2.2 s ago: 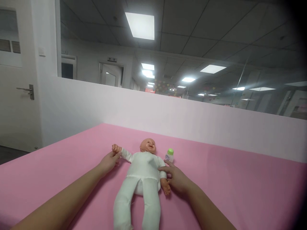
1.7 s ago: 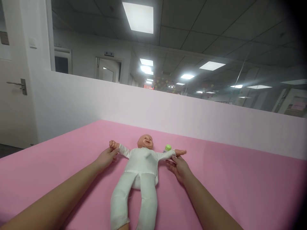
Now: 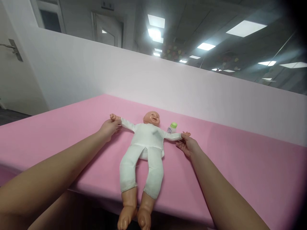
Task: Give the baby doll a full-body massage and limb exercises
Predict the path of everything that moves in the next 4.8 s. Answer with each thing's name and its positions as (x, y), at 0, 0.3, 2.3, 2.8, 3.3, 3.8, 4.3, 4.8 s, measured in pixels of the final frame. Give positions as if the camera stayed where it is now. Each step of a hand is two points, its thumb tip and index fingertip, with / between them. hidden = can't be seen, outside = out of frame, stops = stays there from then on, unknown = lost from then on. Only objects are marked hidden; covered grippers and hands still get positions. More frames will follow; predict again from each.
left hand: (123, 120)/(121, 121) (123, 119)/(121, 121) (125, 121)/(121, 121) (137, 135)/(141, 131) (130, 125)/(129, 122) (120, 123)/(117, 122) (137, 133)/(139, 130) (135, 128)/(135, 125)

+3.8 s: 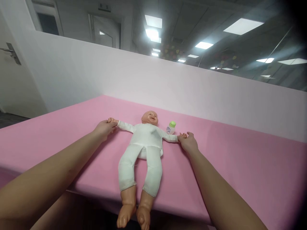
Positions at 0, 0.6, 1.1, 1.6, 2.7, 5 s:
left hand: (119, 123)/(116, 123) (136, 133)/(138, 130) (133, 128)/(134, 126) (117, 126)/(114, 125) (136, 136)/(141, 132) unknown
right hand: (178, 136)/(187, 132) (161, 142)/(156, 137) (168, 134)/(169, 127) (178, 137)/(181, 136) (161, 143)/(155, 138) unknown

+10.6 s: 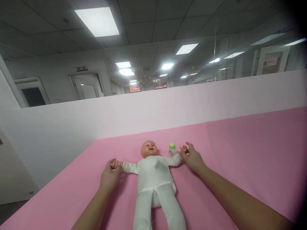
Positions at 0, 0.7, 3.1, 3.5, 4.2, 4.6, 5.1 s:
baby doll in white outfit: (154, 181) (154, 183) (156, 184) (161, 183) (159, 182) (157, 185) (154, 179)
right hand: (181, 151)/(186, 143) (165, 175)/(159, 178) (182, 153)/(189, 142) (167, 165)/(163, 157) (164, 170)/(159, 160) (175, 155)/(176, 146) (183, 157)/(186, 151)

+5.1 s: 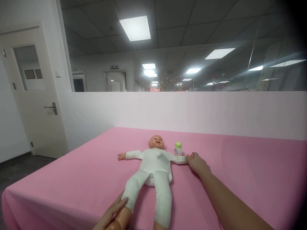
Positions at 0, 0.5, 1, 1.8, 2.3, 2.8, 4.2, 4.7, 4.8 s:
right hand: (187, 157)/(192, 154) (178, 151)/(184, 143) (165, 162)/(158, 157) (168, 159)/(165, 152) (187, 151)/(192, 148) (185, 152)/(186, 153) (175, 153)/(175, 146) unknown

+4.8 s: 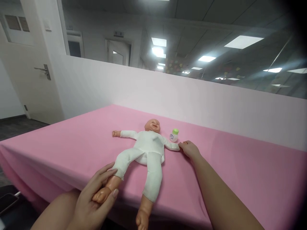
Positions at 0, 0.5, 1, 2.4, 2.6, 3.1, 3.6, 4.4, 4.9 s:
left hand: (116, 188)/(116, 171) (121, 166)/(119, 153) (141, 148)/(141, 138) (117, 188)/(120, 159) (118, 181)/(120, 157) (139, 151)/(136, 136) (142, 145)/(138, 133) (126, 163)/(121, 147) (126, 165)/(124, 150)

